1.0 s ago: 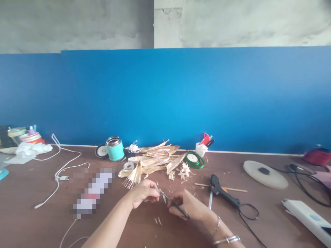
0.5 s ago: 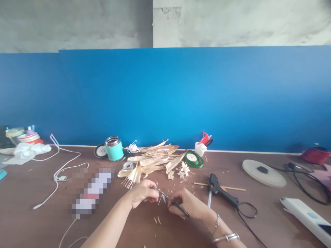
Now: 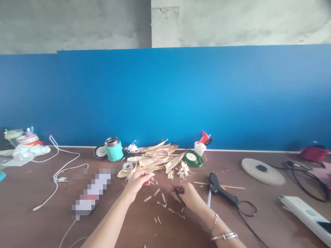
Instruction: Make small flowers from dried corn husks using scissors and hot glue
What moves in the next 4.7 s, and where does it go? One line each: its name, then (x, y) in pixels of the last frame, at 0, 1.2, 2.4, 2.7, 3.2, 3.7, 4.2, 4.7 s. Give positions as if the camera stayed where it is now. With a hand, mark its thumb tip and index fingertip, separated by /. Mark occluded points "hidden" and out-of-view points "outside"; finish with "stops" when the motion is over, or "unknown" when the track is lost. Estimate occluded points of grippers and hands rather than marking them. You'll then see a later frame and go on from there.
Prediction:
black-handled scissors: (177, 193) (166, 194) (175, 186) (175, 186) (178, 182) (178, 182) (175, 188) (173, 188)
small corn husk piece: (157, 192) (154, 190) (157, 189) (157, 189) (157, 189) (157, 189) (157, 189) (162, 185)
fringed corn husk strip: (131, 174) (131, 174) (131, 170) (132, 170) (129, 180) stops
left hand: (153, 176)/(154, 179) (155, 189)/(154, 191) (134, 176)/(136, 171) (134, 173)/(137, 168) (158, 171)/(164, 163) (170, 165)/(169, 160) (158, 165)/(158, 172) (164, 183)/(161, 189)
right hand: (173, 194)/(172, 196) (169, 206)/(170, 197) (178, 191)/(178, 194) (179, 192)/(177, 192) (183, 186)/(179, 188) (178, 187)/(180, 183) (178, 196)/(179, 188) (179, 200)/(177, 190)

